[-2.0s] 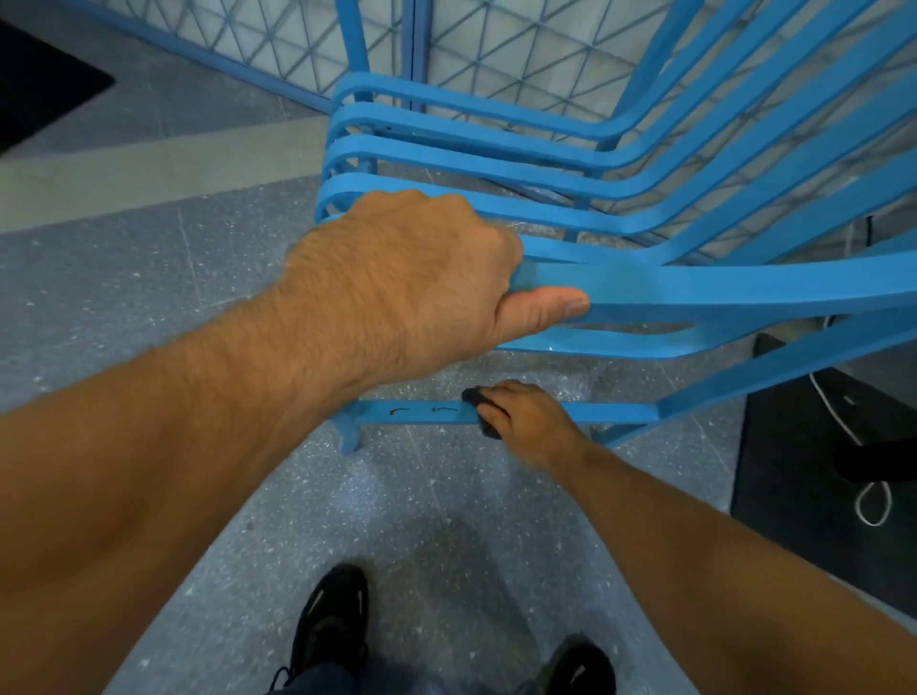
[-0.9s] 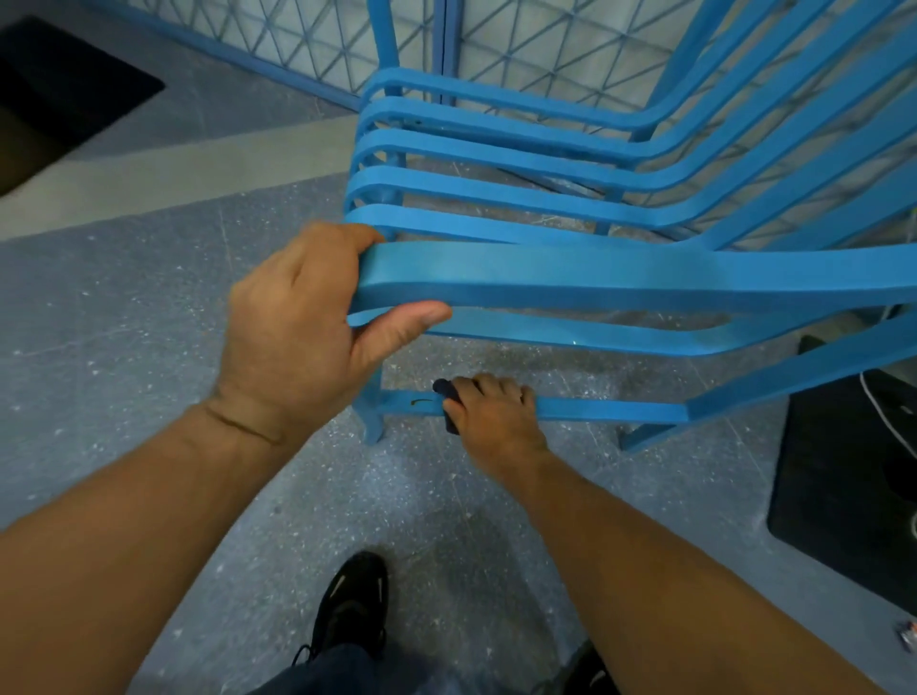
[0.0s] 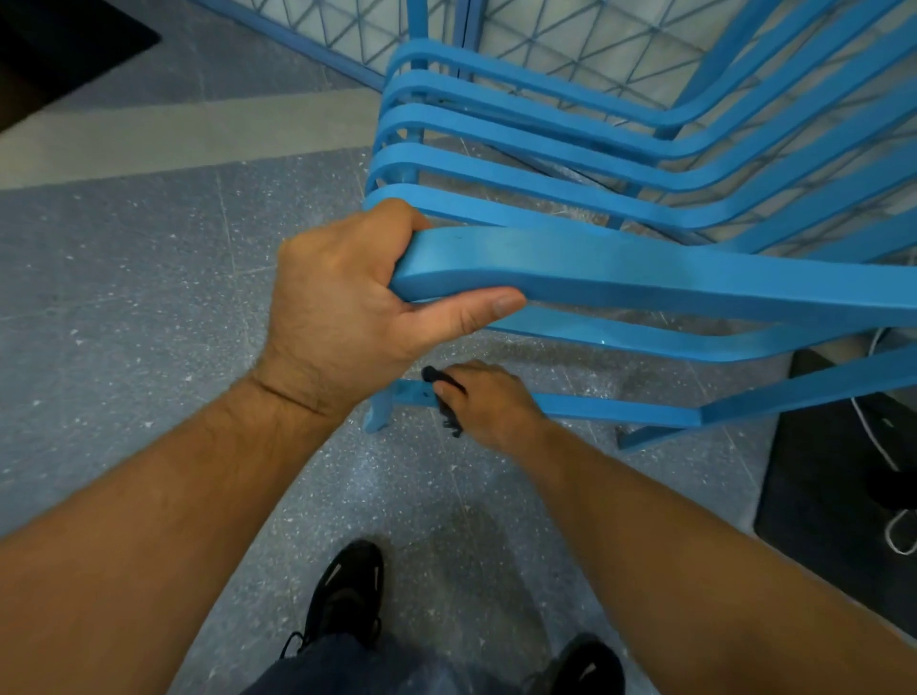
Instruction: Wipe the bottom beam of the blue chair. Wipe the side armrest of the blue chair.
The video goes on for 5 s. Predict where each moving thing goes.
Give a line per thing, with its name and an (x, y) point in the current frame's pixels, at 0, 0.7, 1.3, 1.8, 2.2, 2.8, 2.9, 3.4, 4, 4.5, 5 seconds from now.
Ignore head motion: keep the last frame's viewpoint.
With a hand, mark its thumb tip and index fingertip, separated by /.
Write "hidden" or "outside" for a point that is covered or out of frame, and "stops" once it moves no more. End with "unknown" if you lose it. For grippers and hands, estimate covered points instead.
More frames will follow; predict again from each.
blue slatted armchair: (673, 219) (675, 219) (669, 218) (674, 219) (683, 217) (700, 226) (702, 227) (731, 214) (798, 213) outside outside
dark cleaning cloth: (444, 396) (464, 387) (414, 384) (413, 387) (408, 387) (394, 400) (398, 387) (559, 385) (576, 392) (840, 437) outside
left hand: (514, 269)/(438, 247) (515, 272)/(434, 246) (513, 272)/(433, 244) (512, 272)/(432, 246) (512, 273)/(431, 248) (494, 251)/(436, 247) (497, 251)/(441, 246) (498, 254)/(421, 256) (493, 258)/(423, 253) outside/(852, 282) outside
right hand: (437, 380)/(443, 391) (469, 401)/(463, 384) (442, 418)/(419, 384) (429, 419)/(412, 389) (417, 411)/(403, 392) (399, 367)/(389, 359) (403, 371)/(392, 365) (577, 406)/(559, 382) (589, 406)/(577, 392) (867, 447)/(871, 423) outside

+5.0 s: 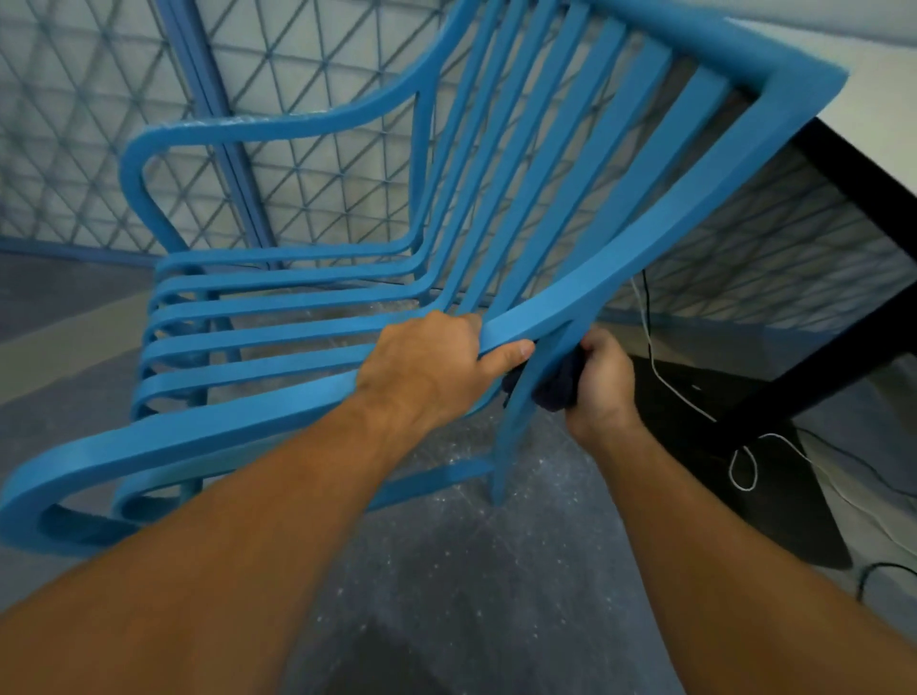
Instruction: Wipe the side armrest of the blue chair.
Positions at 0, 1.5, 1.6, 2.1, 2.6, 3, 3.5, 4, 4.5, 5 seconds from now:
blue slatted armchair: (415, 312) (394, 339) (392, 344) (390, 329) (386, 329) (385, 329) (397, 329) (395, 340) (434, 352) (428, 360)
dark cleaning cloth: (559, 381) (499, 480) (475, 485) (408, 488) (403, 505) (402, 510) stops
left hand: (534, 340)/(471, 358) (351, 329)/(314, 405) (352, 328)/(319, 403) (351, 328)/(322, 396) (347, 331)/(318, 396) (347, 333)/(317, 396) (348, 334)/(319, 395) (345, 330)/(319, 393) (401, 316)/(383, 399) (394, 320)/(376, 394)
right hand: (578, 336)/(543, 338) (526, 468)/(518, 448) (491, 466)/(487, 449) (415, 443)/(407, 422) (409, 458)/(404, 454) (411, 457)/(401, 447) (412, 474)/(401, 466) (414, 472)/(406, 456) (406, 491)/(407, 462) (405, 495)/(403, 470)

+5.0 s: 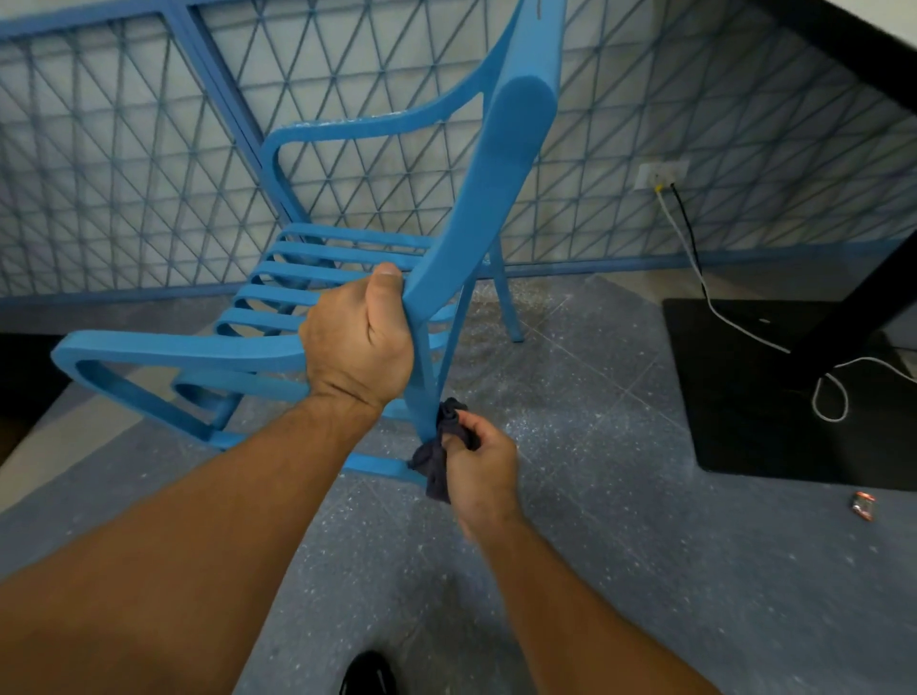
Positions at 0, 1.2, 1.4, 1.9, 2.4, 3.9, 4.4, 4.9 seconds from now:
blue slatted armchair: (418, 294) (425, 292) (338, 275) (367, 220) (349, 214) (172, 217) (9, 241) (187, 269)
dark cleaning cloth: (441, 450) (526, 363) (502, 326) (531, 206) (578, 4) (543, 48) (531, 62) (379, 137)
left hand: (382, 263)/(382, 328) (394, 254)/(391, 319) (446, 155)/(463, 253) (445, 132)/(483, 229) (393, 198)/(425, 323) (457, 161)/(433, 328) unknown
right hand: (443, 435)/(439, 414) (535, 345)/(531, 313) (514, 298)/(506, 268) (549, 175)/(533, 152) outside (509, 8)/(481, 17) outside/(468, 24) (390, 44)/(407, 142)

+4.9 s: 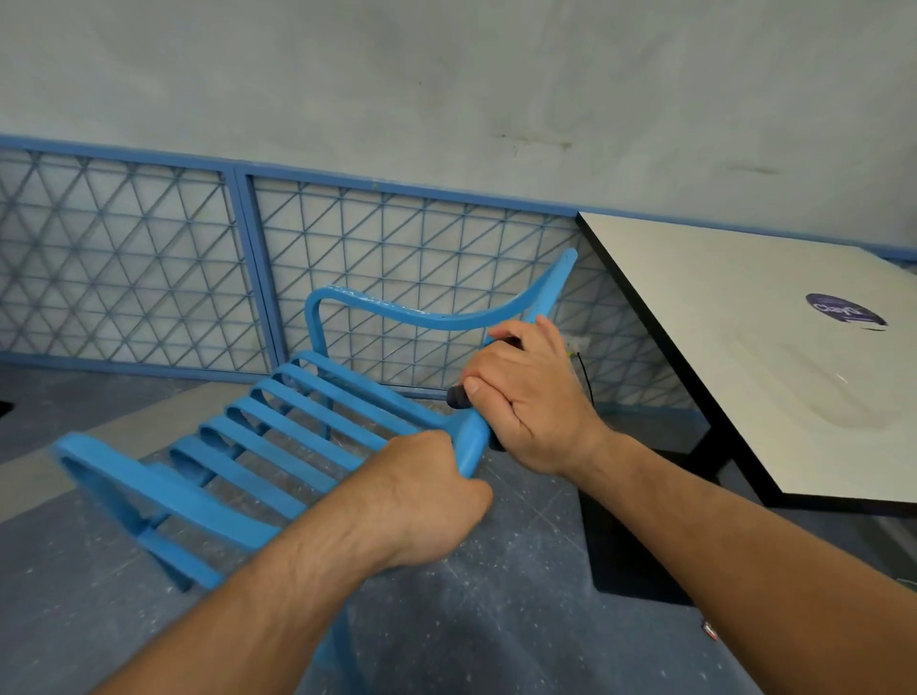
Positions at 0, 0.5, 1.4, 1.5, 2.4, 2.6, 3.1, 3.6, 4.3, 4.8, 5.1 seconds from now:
blue slatted armchair: (380, 444) (378, 446) (383, 434) (380, 436) (349, 454) (368, 478) (428, 461) (407, 463) (432, 447) (423, 464) (418, 477)
dark cleaning cloth: (461, 396) (455, 407) (494, 346) (495, 347) (490, 370) (467, 373) (469, 367) (480, 373) (543, 358) (513, 368) (499, 373)
left hand: (479, 481)/(462, 486) (475, 477)/(466, 481) (479, 472)/(462, 465) (471, 472)/(456, 461) (419, 520)/(407, 508) (345, 491)/(336, 493) (434, 406)/(414, 403) (419, 438)/(383, 430) (450, 431)/(423, 430) (442, 428)/(416, 425) (441, 430)/(415, 425)
right hand: (476, 371)/(469, 395) (471, 373)/(470, 405) (506, 321)/(499, 344) (511, 320)/(500, 344) (495, 344)/(502, 371) (483, 355)/(486, 378) (485, 352)/(485, 379) (497, 358)/(504, 385) (559, 339)/(566, 367) (526, 350)/(529, 373) (511, 355)/(519, 383)

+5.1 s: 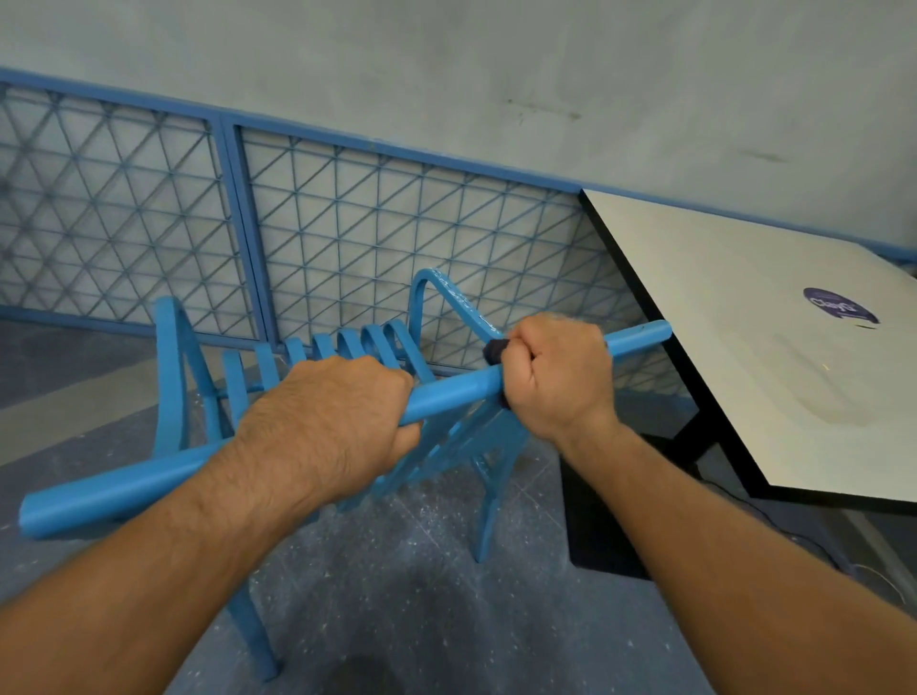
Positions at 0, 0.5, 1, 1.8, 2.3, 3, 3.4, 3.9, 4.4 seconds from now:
blue slatted armchair: (408, 456) (369, 432) (397, 433) (403, 431) (394, 434) (397, 441) (399, 435) (339, 449) (270, 419)
dark cleaning cloth: (497, 353) (476, 350) (516, 358) (545, 357) (450, 368) (458, 364) (555, 357) (524, 410) (517, 448)
left hand: (435, 408)/(408, 402) (336, 410)/(300, 402) (416, 392)/(385, 393) (420, 401)/(385, 381) (369, 433)/(349, 394) (416, 402)/(391, 367) (415, 404)/(390, 370) (286, 421)/(250, 415) (449, 392)/(396, 441)
right hand: (511, 335)/(517, 364) (487, 329)/(500, 360) (536, 345)/(543, 374) (556, 344)/(552, 366) (463, 376)/(451, 378) (469, 355)/(469, 375) (570, 334)/(580, 366) (552, 361)/(539, 392) (541, 394)/(521, 411)

